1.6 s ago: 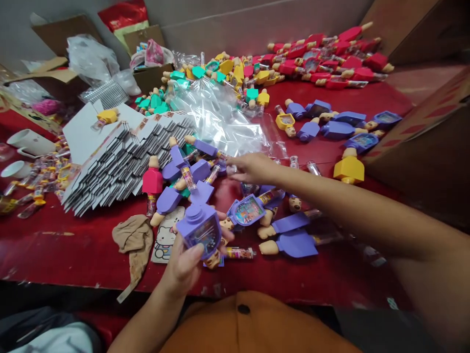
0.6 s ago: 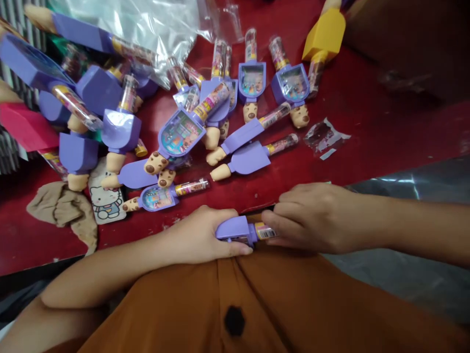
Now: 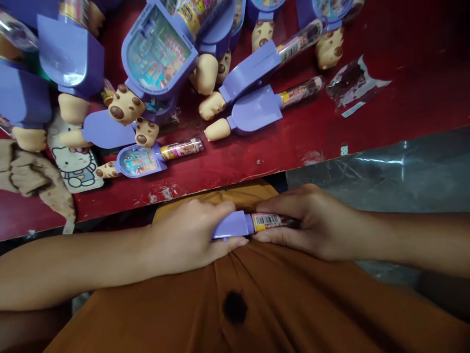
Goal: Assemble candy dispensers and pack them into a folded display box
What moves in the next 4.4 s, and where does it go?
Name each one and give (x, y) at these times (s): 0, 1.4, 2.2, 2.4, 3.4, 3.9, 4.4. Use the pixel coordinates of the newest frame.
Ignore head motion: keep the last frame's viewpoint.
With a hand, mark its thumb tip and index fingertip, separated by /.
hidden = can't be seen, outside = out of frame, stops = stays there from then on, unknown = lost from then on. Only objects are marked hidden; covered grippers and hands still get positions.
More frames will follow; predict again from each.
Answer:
purple candy dispenser body: (231, 227) (228, 211) (181, 145) (126, 42) (148, 50) stops
clear candy tube with yellow cap: (272, 222) (266, 200) (245, 110) outside outside stops
left hand: (244, 240)/(235, 230) (226, 219)/(216, 204) (189, 164)/(155, 123) outside (71, 9)/(75, 5) unknown
right hand: (258, 237)/(263, 233) (249, 213)/(257, 211) (226, 76)/(225, 57) unknown

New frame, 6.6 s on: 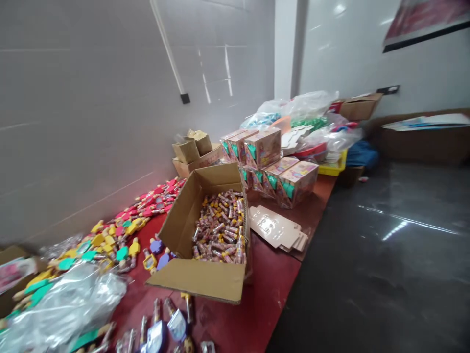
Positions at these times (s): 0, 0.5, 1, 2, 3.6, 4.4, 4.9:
open cardboard box of candy tubes: (209, 230) (209, 230) (215, 219) (221, 197) stops
yellow candy dispenser: (187, 291) (187, 291) (187, 291) (187, 291) (169, 303) stops

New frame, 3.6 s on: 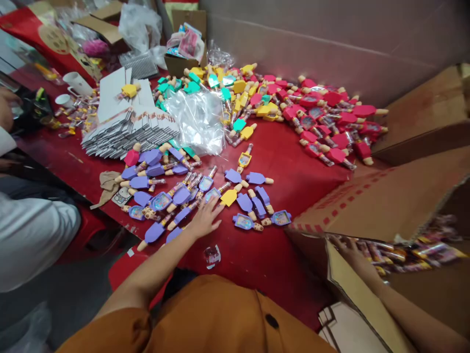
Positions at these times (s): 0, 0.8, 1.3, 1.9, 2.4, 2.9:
handful of candy tubes: hidden hidden (395, 254) (290, 264) (214, 228) (220, 229)
left hand: (215, 221)/(219, 209) (185, 207)/(173, 195) (201, 274)/(204, 257) (240, 246)/(269, 268) (211, 227)/(223, 232) (216, 224)/(223, 227)

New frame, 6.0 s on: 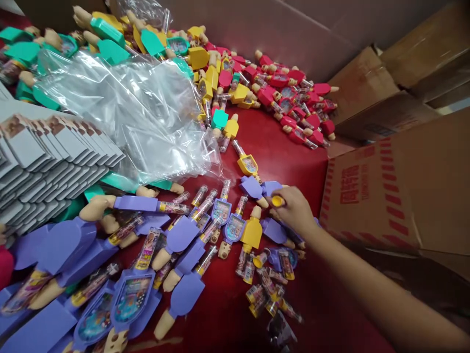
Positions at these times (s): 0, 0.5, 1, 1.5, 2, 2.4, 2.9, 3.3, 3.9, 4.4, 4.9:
purple candy dispenser body: (252, 186) (244, 189) (290, 274) outside outside outside outside outside outside (196, 272) (199, 274)
clear candy tube with yellow cap: (278, 201) (286, 229) (299, 279) outside outside outside outside outside outside (226, 242) hidden
clear candy tube with yellow cap: (291, 311) (291, 311) (291, 311) (291, 311) (291, 311) (291, 311) (291, 311) (291, 311) (291, 311) (291, 307) (331, 331)
right hand: (269, 201)/(268, 200) (252, 202)/(247, 185) (294, 290)/(293, 267) outside unknown

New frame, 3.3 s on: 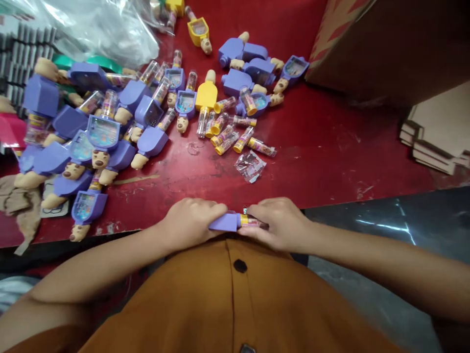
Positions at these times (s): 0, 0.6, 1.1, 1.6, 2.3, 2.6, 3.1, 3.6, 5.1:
purple candy dispenser body: (225, 223) (211, 214) (130, 98) (131, 97) stops
clear candy tube with yellow cap: (251, 222) (238, 215) (150, 66) hidden hidden hidden hidden hidden hidden
purple candy dispenser body: (237, 82) (237, 82) (237, 82) (234, 73) (230, 101) (269, 180) (261, 213) (262, 221) (244, 262)
clear candy tube with yellow cap: (262, 148) (262, 148) (259, 143) (294, 134) (319, 120) (296, 151) (293, 184) (310, 217) (280, 268)
left hand: (223, 225)/(218, 215) (209, 219)/(206, 208) (131, 109)/(111, 99) (227, 90)/(243, 72) (254, 103)/(241, 103) (274, 198)/(267, 170) (269, 205)/(279, 212) (274, 235)/(264, 211) (251, 279)/(243, 264)
right hand: (239, 229)/(258, 226) (228, 222)/(236, 222) (260, 149)/(261, 140) (289, 131)/(290, 126) (322, 129)/(320, 129) (296, 157)/(287, 157) (286, 192)/(290, 180) (303, 224)/(295, 207) (266, 276)/(277, 281)

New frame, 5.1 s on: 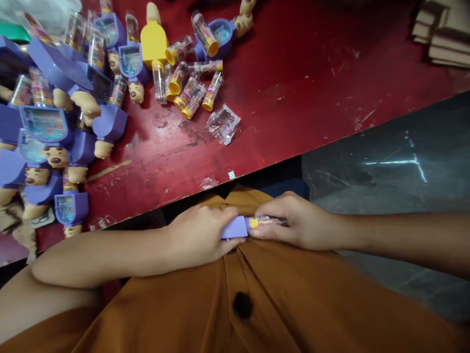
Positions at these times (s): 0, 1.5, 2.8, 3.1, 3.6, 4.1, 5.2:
purple candy dispenser body: (234, 227) (60, 9) stops
clear candy tube with yellow cap: (264, 224) outside stops
purple candy dispenser body: hidden outside (232, 178) (238, 202) (231, 227) (233, 218) (220, 204)
clear candy tube with yellow cap: (205, 33) (204, 31) (291, 146) (275, 201) (264, 228) (258, 215) (249, 197)
left hand: (242, 241)/(233, 229) outside (234, 198)/(243, 175) (252, 221)/(243, 206) (239, 245)/(226, 234) (234, 228)/(221, 212) (222, 211)/(209, 198)
right hand: (252, 234)/(268, 237) (209, 38)/(199, 19) (281, 159)/(271, 145) (273, 211)/(273, 195) (252, 240)/(261, 241) (255, 222)/(271, 216) (239, 205)/(252, 197)

